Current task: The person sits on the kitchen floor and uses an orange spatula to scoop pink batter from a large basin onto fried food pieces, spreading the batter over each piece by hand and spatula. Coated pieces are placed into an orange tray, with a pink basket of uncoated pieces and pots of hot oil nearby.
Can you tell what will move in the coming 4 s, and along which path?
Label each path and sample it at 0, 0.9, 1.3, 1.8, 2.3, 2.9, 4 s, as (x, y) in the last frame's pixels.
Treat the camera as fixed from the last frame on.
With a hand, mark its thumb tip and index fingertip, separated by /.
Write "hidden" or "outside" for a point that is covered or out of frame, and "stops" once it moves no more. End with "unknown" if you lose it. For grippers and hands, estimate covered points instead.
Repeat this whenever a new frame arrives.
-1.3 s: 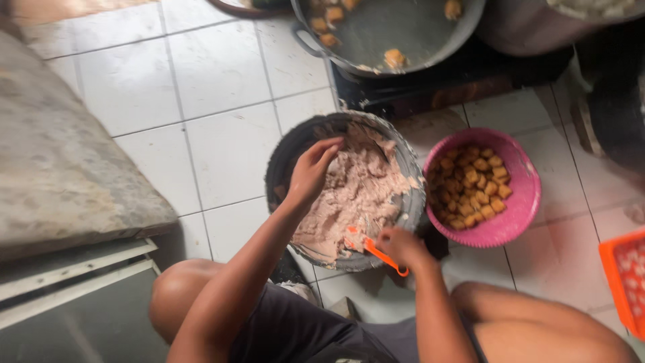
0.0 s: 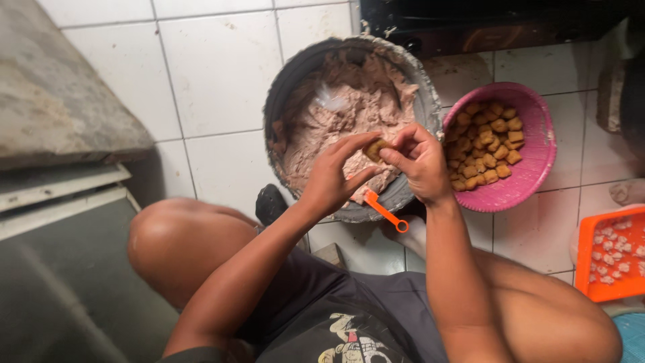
orange spatula: (379, 206) (355, 195) (327, 208) (375, 155) (380, 163) (393, 151) (390, 163)
fried tofu piece: (377, 150) (308, 136) (304, 134) (345, 164) (332, 134) (356, 140) (329, 140)
left hand: (376, 172)/(376, 136) (290, 129)/(318, 118) (302, 137)/(304, 121) (345, 167)/(343, 163) (334, 138)/(331, 141) (346, 171)/(350, 119) (332, 138)/(340, 136)
right hand: (385, 152)/(395, 143) (375, 204)/(368, 196) (340, 214)/(338, 210) (355, 177)/(362, 171) (389, 170)/(372, 179) (399, 162)/(399, 145) (388, 170)/(392, 158)

